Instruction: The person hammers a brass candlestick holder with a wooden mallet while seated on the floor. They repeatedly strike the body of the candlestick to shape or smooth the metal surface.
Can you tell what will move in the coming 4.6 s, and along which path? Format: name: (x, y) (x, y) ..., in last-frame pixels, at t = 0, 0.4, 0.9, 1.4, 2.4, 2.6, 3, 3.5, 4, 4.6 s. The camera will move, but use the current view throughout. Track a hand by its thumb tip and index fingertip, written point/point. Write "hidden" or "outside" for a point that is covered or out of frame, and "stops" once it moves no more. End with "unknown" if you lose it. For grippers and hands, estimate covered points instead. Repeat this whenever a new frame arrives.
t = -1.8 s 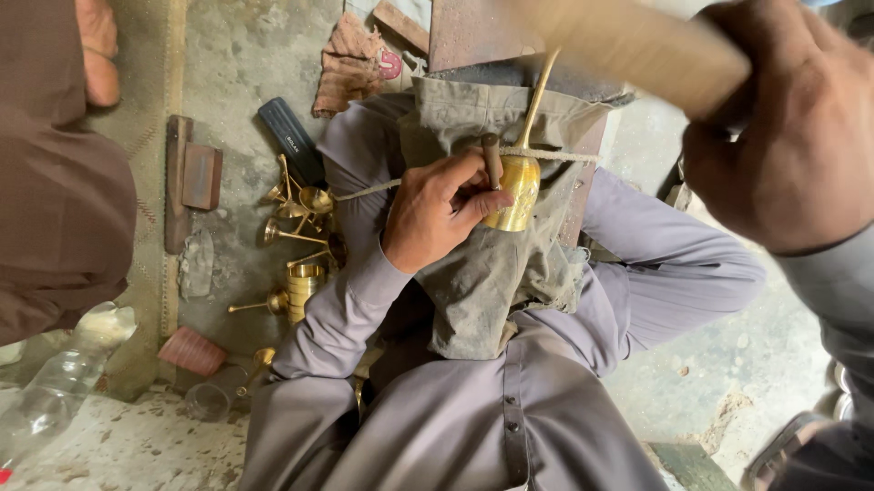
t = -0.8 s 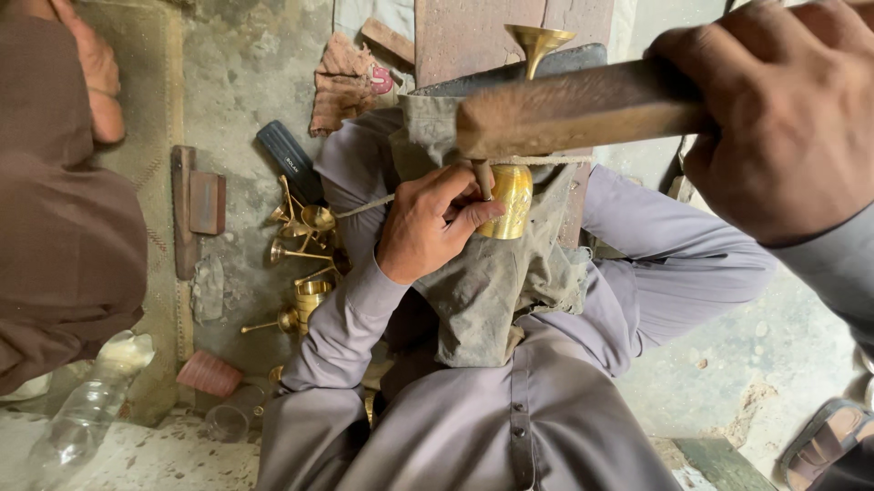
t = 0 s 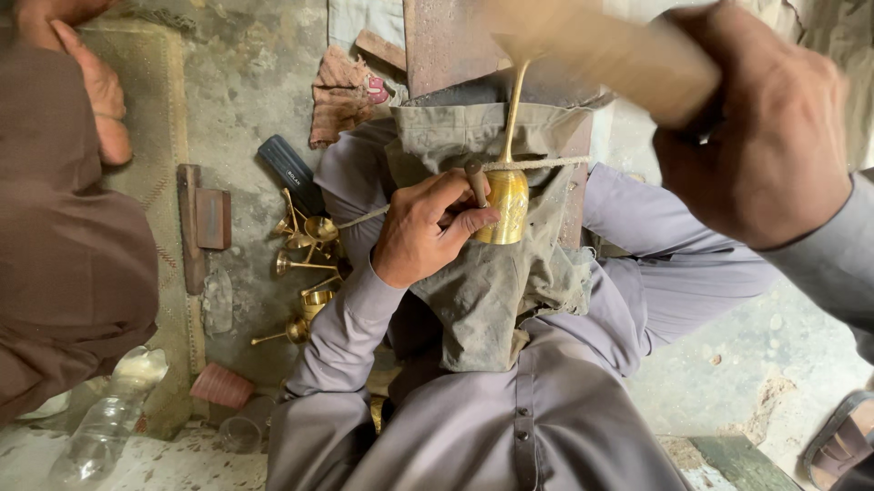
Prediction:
wooden mallet: (635, 65) (607, 116) (607, 123) (609, 106) (645, 83) (664, 179) (703, 282) (735, 326) (739, 336) (563, 309)
small metal chisel: (478, 185) (478, 192) (480, 195) (480, 189) (482, 190) (470, 206) (599, 243) (590, 211) (572, 200) (579, 224)
long-stemmed brass candlestick holder: (507, 170) (504, 183) (506, 185) (508, 173) (507, 174) (507, 139) (490, 162) (501, 134) (480, 147) (470, 173)
left hand: (497, 214)/(480, 189) (496, 218)/(482, 191) (497, 220)/(484, 191) (498, 220)/(485, 191) (495, 221)/(484, 194) (498, 228)/(487, 204) (583, 252)/(597, 229) (580, 227)/(597, 201) (566, 215)/(580, 190) (552, 228)/(572, 212)
right hand: (666, 96)/(646, 48) (658, 93)/(639, 68) (665, 100)/(639, 77) (661, 112)/(670, 34) (682, 130)/(659, 85) (737, 178)/(735, 143) (671, 296)/(695, 295) (702, 349)/(719, 344) (708, 372)/(716, 357) (603, 353)/(636, 303)

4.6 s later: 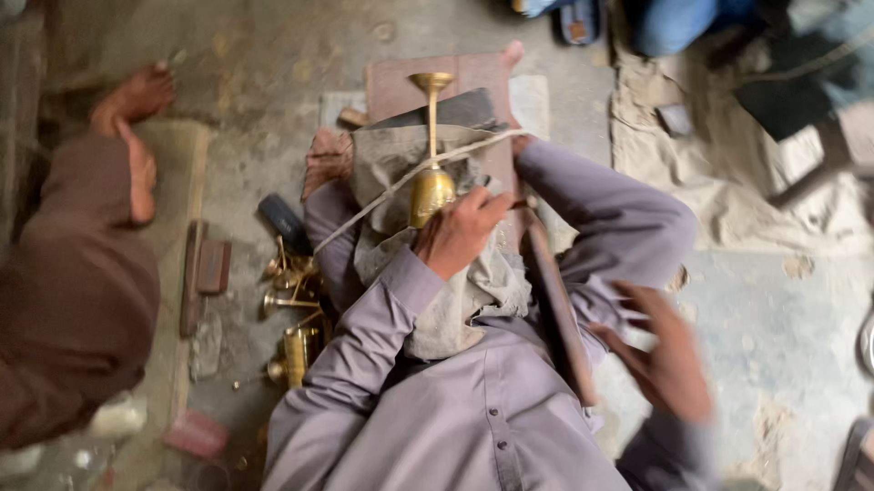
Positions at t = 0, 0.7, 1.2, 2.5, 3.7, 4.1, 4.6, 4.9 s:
wooden mallet: (557, 307) (557, 307) (557, 307) (628, 131) (601, 135) (595, 135) (589, 120) (592, 102)
small metal chisel: (519, 203) (523, 208) (494, 197) (475, 180) stops
long-stemmed brass candlestick holder: (433, 168) (429, 159) (429, 159) (459, 159) (459, 151) (457, 149) (461, 158) (460, 161)
left hand: (500, 210)/(511, 193) (498, 213)/(511, 199) (496, 215)/(489, 195) (485, 199)/(478, 169) stops
right hand: (562, 319)/(590, 280) (477, 145)/(486, 118) (515, 143)/(518, 121) (607, 187)/(638, 139) (598, 153)/(593, 122) (581, 150)/(585, 116) (582, 146)/(586, 116) (593, 151)/(587, 114)

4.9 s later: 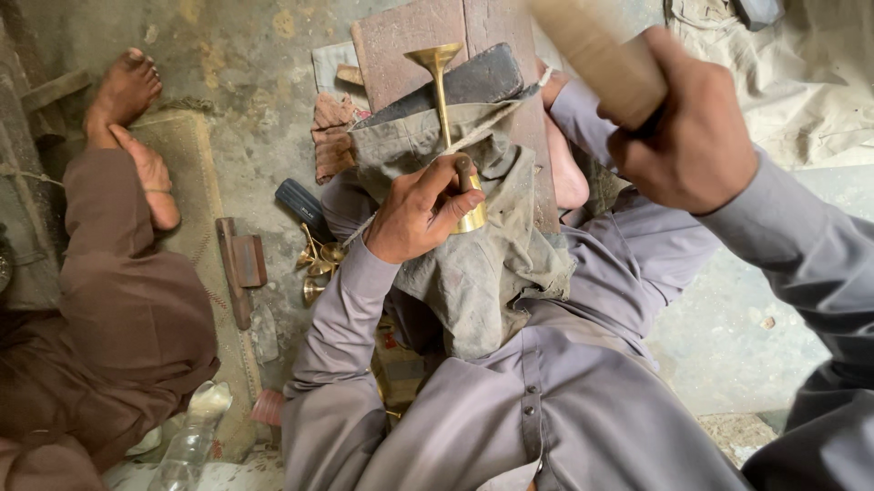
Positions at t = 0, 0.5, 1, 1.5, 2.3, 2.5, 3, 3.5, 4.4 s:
wooden mallet: (615, 71) (627, 120) (605, 100) (608, 116) (603, 101) (606, 109) (609, 87) (526, 92) (553, 74)
long-stemmed brass candlestick holder: (449, 147) (463, 170) (452, 150) (443, 124) (450, 143) (456, 161) (454, 145) stops
right hand: (621, 127)/(610, 79) (622, 130)/(628, 93) (652, 120)/(623, 57) (634, 125)/(603, 69) (615, 117)/(605, 71) (652, 117)/(620, 69) (647, 114)/(667, 62) (566, 123)/(563, 85) (543, 120)/(541, 76)

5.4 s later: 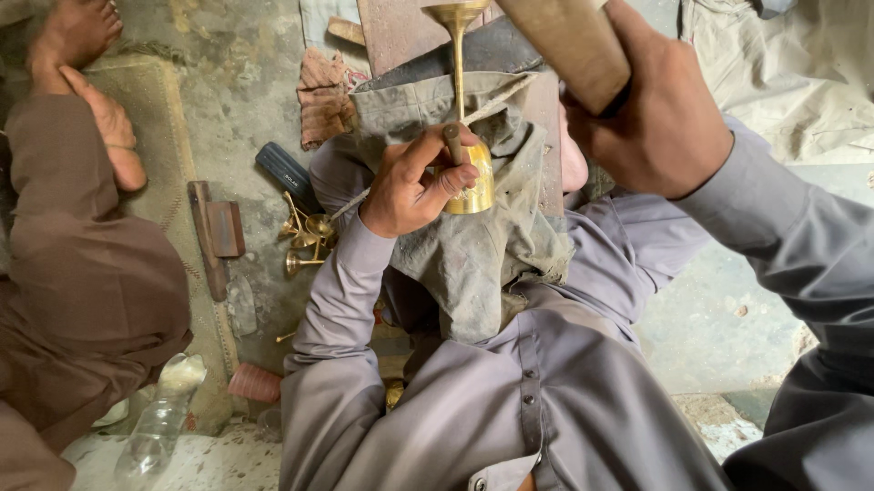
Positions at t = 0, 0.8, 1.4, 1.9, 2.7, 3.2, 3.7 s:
wooden mallet: (580, 48) (626, 79) (646, 85) (648, 98) (641, 105) (653, 108) (682, 103)
small metal chisel: (453, 145) (468, 137) (476, 137) (474, 137) (472, 136) (443, 148) (465, 127)
left hand: (482, 164)/(479, 134) (484, 163)/(477, 134) (490, 166)/(478, 137) (491, 165)/(481, 132) (488, 167)/(484, 129) (468, 173)/(459, 146) (479, 159)/(471, 96)
right hand: (573, 104)/(585, 48) (669, 127)/(662, 59) (670, 120)/(682, 56) (678, 111)/(670, 60) (665, 109)/(661, 80) (711, 142)/(699, 73) (724, 131)/(729, 73)

